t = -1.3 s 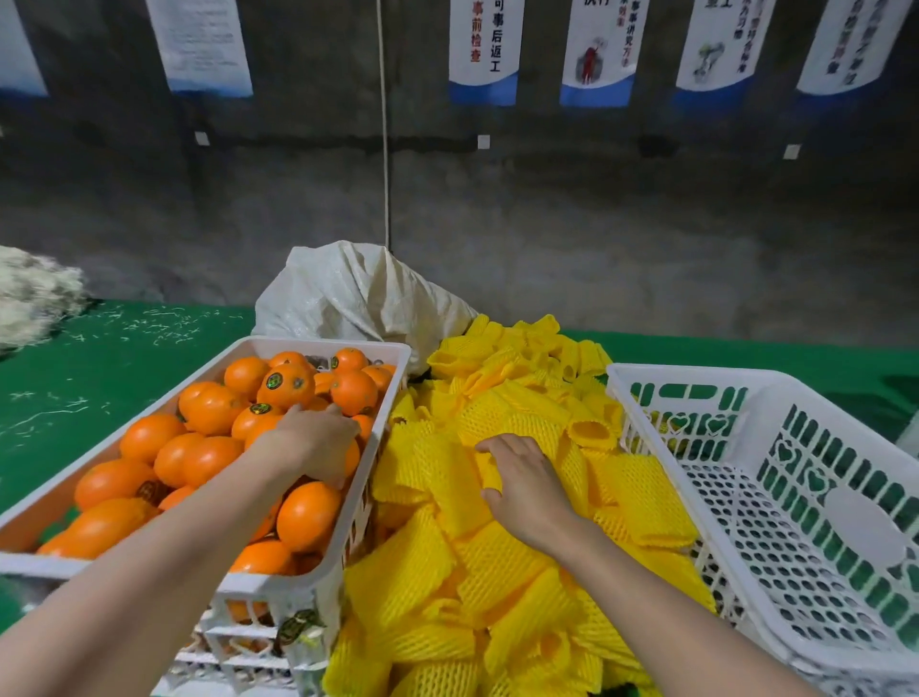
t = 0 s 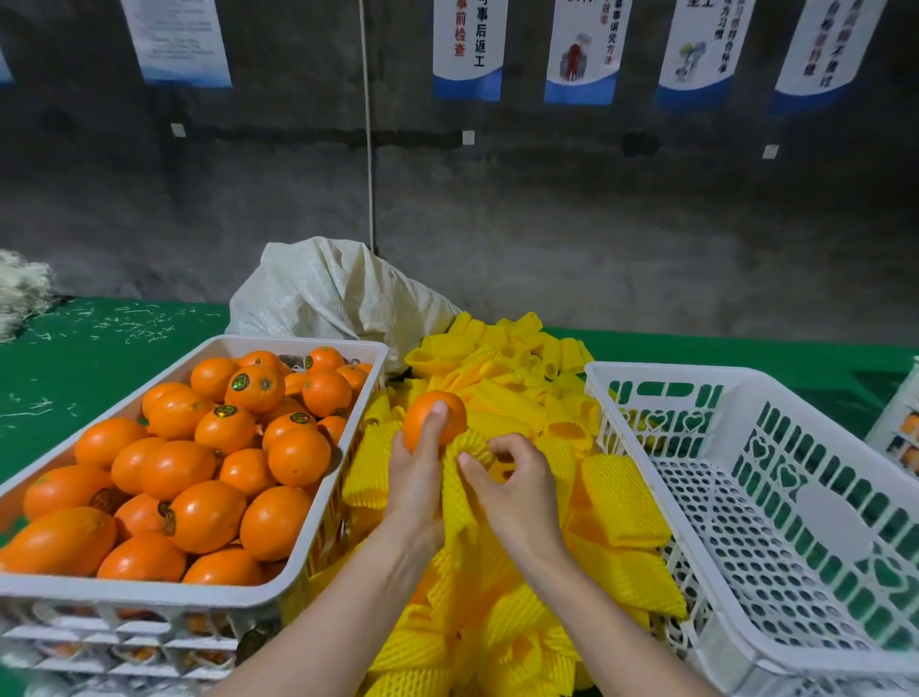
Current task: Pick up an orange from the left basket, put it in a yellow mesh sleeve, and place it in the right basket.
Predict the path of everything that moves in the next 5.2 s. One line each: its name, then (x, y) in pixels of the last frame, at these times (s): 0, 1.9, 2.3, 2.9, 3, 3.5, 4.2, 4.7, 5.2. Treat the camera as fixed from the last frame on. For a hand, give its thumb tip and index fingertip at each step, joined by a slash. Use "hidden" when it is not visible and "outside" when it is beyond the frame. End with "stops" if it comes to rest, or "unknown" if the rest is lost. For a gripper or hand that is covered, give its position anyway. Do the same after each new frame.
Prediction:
orange: (434, 420) (488, 486) (502, 488) (524, 493) (539, 482) (638, 451) hidden hidden hidden
yellow mesh sleeve: (465, 489) (495, 484) (506, 485) (524, 486) (541, 478) (642, 447) hidden hidden hidden
yellow mesh sleeve: hidden hidden hidden hidden hidden hidden hidden (615, 495) (521, 489)
right hand: (457, 454)/(475, 450) (521, 426)/(509, 454) unknown

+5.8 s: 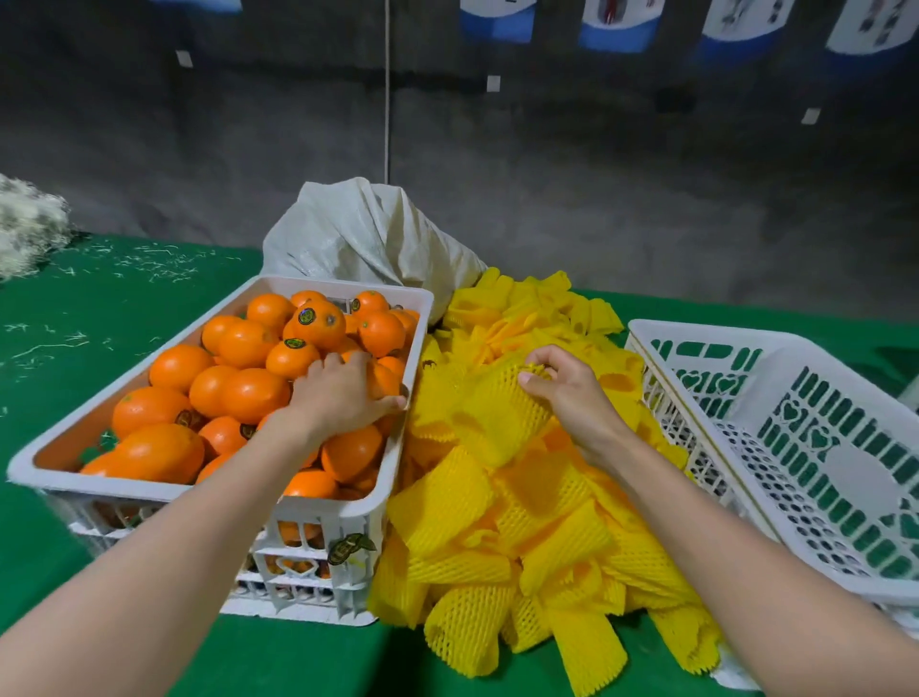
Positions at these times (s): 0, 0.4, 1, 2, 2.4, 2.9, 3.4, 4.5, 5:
orange: (370, 384) (434, 350) (539, 396) (571, 412) (562, 419) (581, 421) (621, 413) (781, 415) (813, 507)
yellow mesh sleeve: (503, 411) (505, 425) (622, 431) (596, 413) (580, 418) (595, 421) (637, 411) (800, 421) (823, 512)
left hand: (398, 398)/(363, 353) (446, 359)/(436, 310) (570, 434)/(551, 361) (543, 355)/(583, 377) (549, 366)/(584, 394) (534, 349)/(533, 402) (565, 350)/(586, 387) (640, 344)/(681, 372) (703, 444)/(739, 459)
right hand: (515, 374)/(521, 369) (505, 386)/(509, 373) (580, 376)/(583, 371) (596, 367)/(588, 384) (578, 379)/(557, 393) (583, 365)/(558, 386) (621, 355)/(606, 364) (703, 429)/(694, 366) (761, 528)/(726, 466)

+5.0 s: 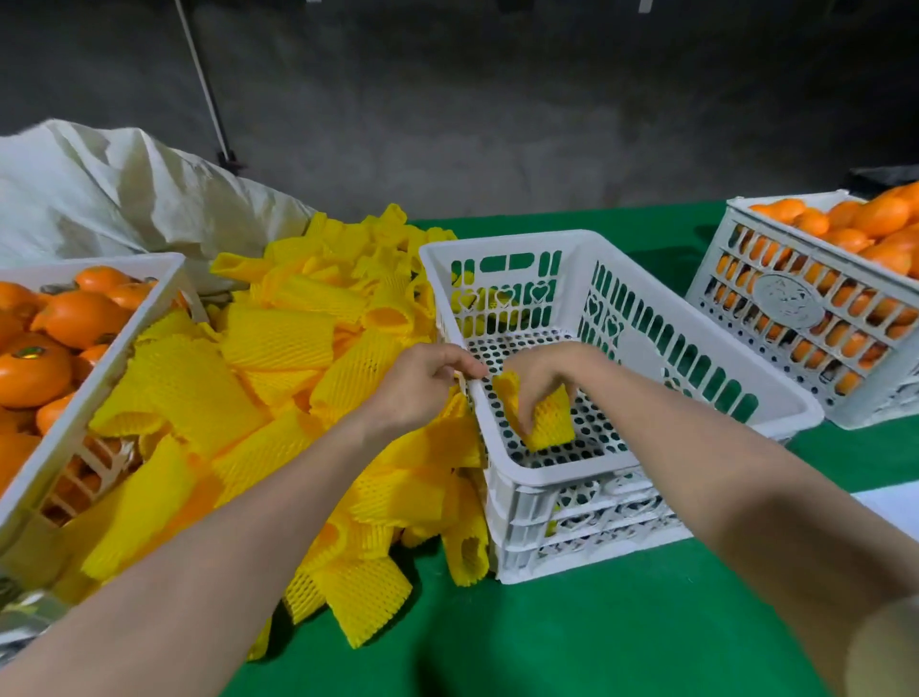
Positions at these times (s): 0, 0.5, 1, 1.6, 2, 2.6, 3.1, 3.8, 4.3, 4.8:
orange: (534, 405) (510, 434) (508, 442) hidden hidden hidden hidden hidden hidden hidden
yellow mesh sleeve: (536, 410) (513, 437) (508, 442) hidden hidden hidden hidden hidden hidden hidden
orange: (13, 460) (13, 460) (13, 460) (13, 460) (5, 466) outside outside (198, 354) (148, 351) (210, 377)
yellow mesh sleeve: hidden hidden (394, 376) (164, 387) (46, 411) (137, 410) (183, 399) (240, 391) (162, 422) (215, 379)
left hand: (441, 367)/(478, 372) (439, 381)/(473, 371) (372, 386)/(354, 406) (185, 405)/(109, 417) (53, 408)/outside outside/(26, 422) outside (178, 335)/(202, 310) (129, 347)/(170, 347) (142, 333)/(229, 325)
right hand: (518, 433)/(504, 378) (495, 416)/(492, 416) (467, 278)/(455, 270) (162, 372)/(185, 323) (81, 369)/(88, 364) (164, 349)/(137, 341) (162, 338)/(135, 328) (243, 328)/(224, 329) (159, 347)/(212, 373) (218, 294)/(241, 338)

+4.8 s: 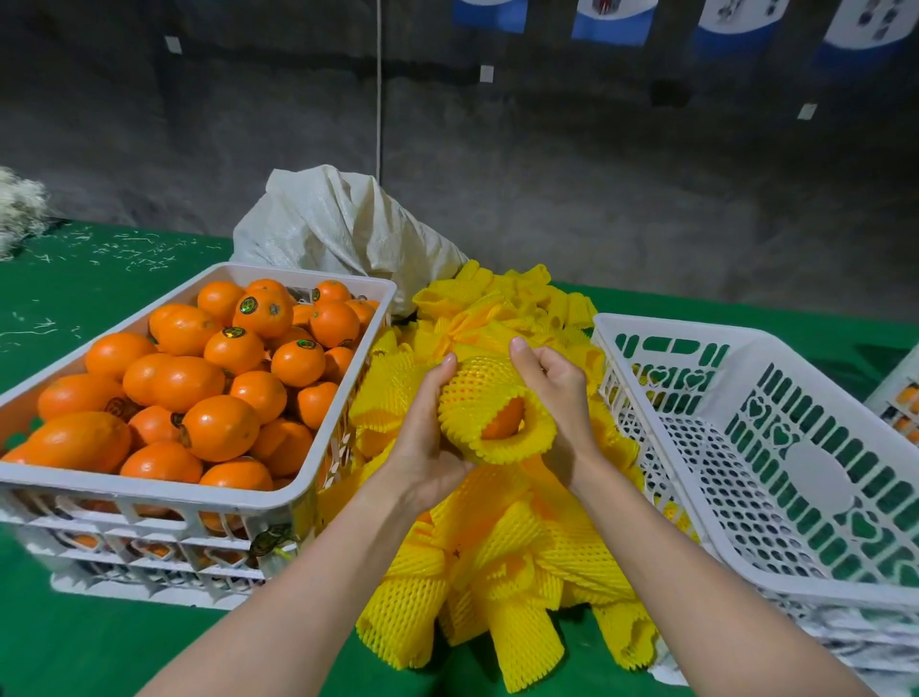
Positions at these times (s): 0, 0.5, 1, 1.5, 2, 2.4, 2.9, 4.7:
orange: (491, 405) (497, 405) (494, 412) (502, 420) (518, 444) (546, 445) (711, 391) hidden
yellow mesh sleeve: (494, 408) (499, 407) (492, 410) (501, 416) (515, 448) (542, 445) (702, 390) hidden
orange: (220, 427) (220, 427) (220, 427) (220, 427) (220, 427) (220, 427) (220, 427) (201, 424)
left hand: (465, 360)/(500, 364) (467, 343)/(477, 396) (454, 358)/(484, 370) (464, 354)/(485, 374) (523, 385)/(547, 413) (550, 391)/(567, 410) (636, 367)/(653, 370) (247, 437)/(233, 386)
right hand: (511, 339)/(529, 380) (523, 348)/(468, 376) (508, 364)/(483, 371) (510, 373)/(481, 384) (533, 365)/(529, 407) (576, 387)/(563, 389) (686, 381)/(743, 323) (400, 418)/(401, 368)

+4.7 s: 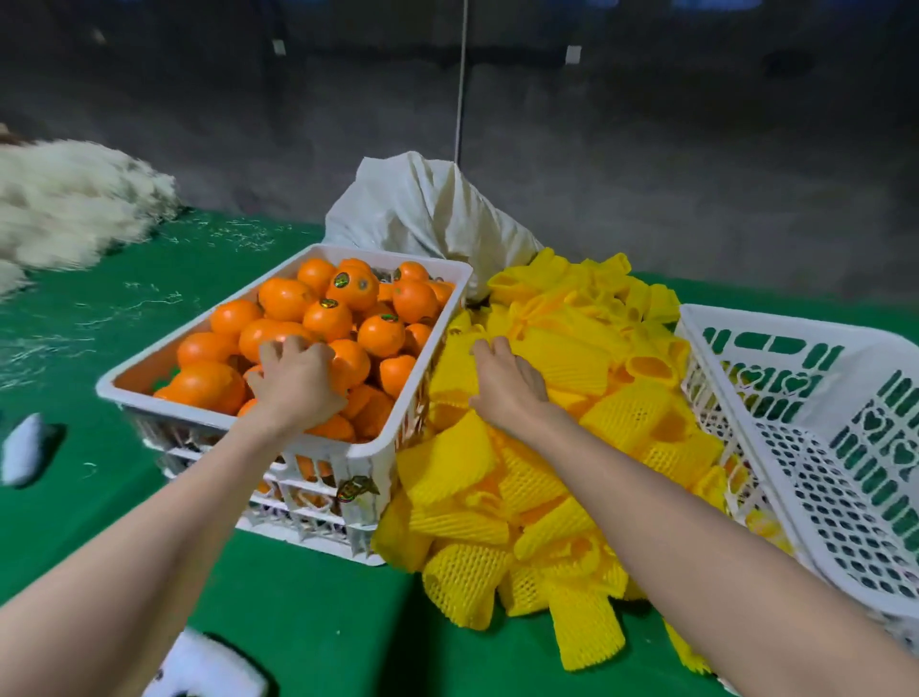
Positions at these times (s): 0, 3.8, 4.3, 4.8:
orange: (299, 382) (540, 388) (548, 386) (545, 408)
yellow mesh sleeve: (462, 368) (544, 390) (551, 382) (542, 415)
left hand: (336, 397)/(326, 351) (511, 324)/(516, 347) (516, 327)/(556, 355) (555, 348)/(568, 379)

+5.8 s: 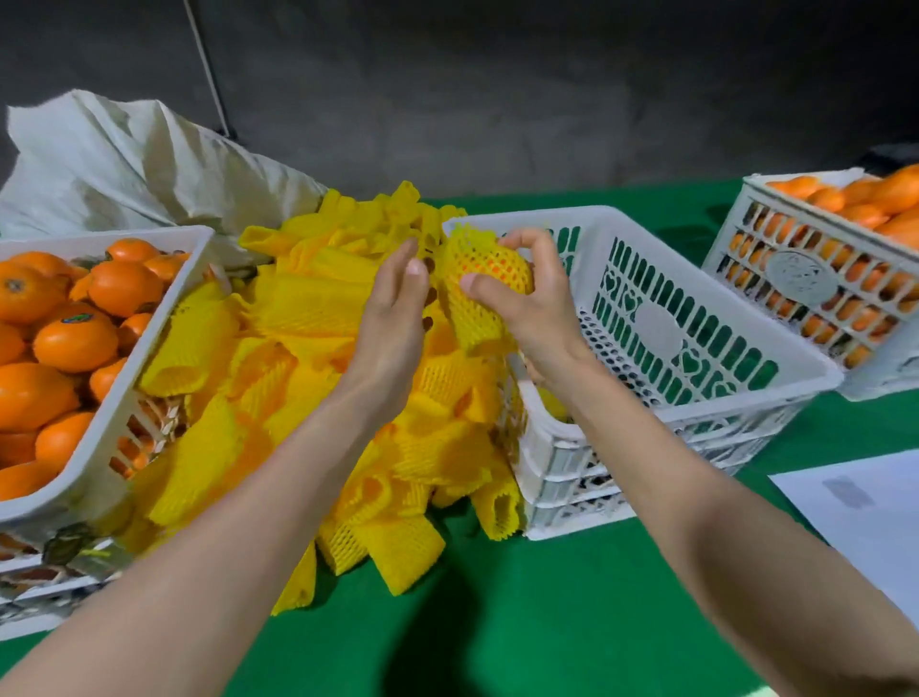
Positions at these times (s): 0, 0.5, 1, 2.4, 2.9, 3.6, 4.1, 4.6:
orange: (488, 280) (607, 410) hidden hidden hidden hidden hidden hidden
yellow mesh sleeve: (484, 287) (603, 410) hidden hidden hidden hidden hidden hidden
yellow mesh sleeve: hidden (407, 344) (407, 344) (310, 345) (248, 364) (11, 445) (53, 398) outside
left hand: (417, 261)/(420, 239) (546, 337)/(561, 330) (522, 331)/(546, 323) (280, 358)/(281, 335) (232, 375)/(246, 371) (40, 406)/(78, 406) (69, 377)/(53, 397) outside
right hand: (458, 276)/(497, 246) (570, 419)/(565, 387) (519, 348)/(516, 340) (363, 314)/(336, 320) (285, 358)/(291, 362) (28, 465)/(24, 425) (157, 387)/(143, 393) (8, 489)/outside

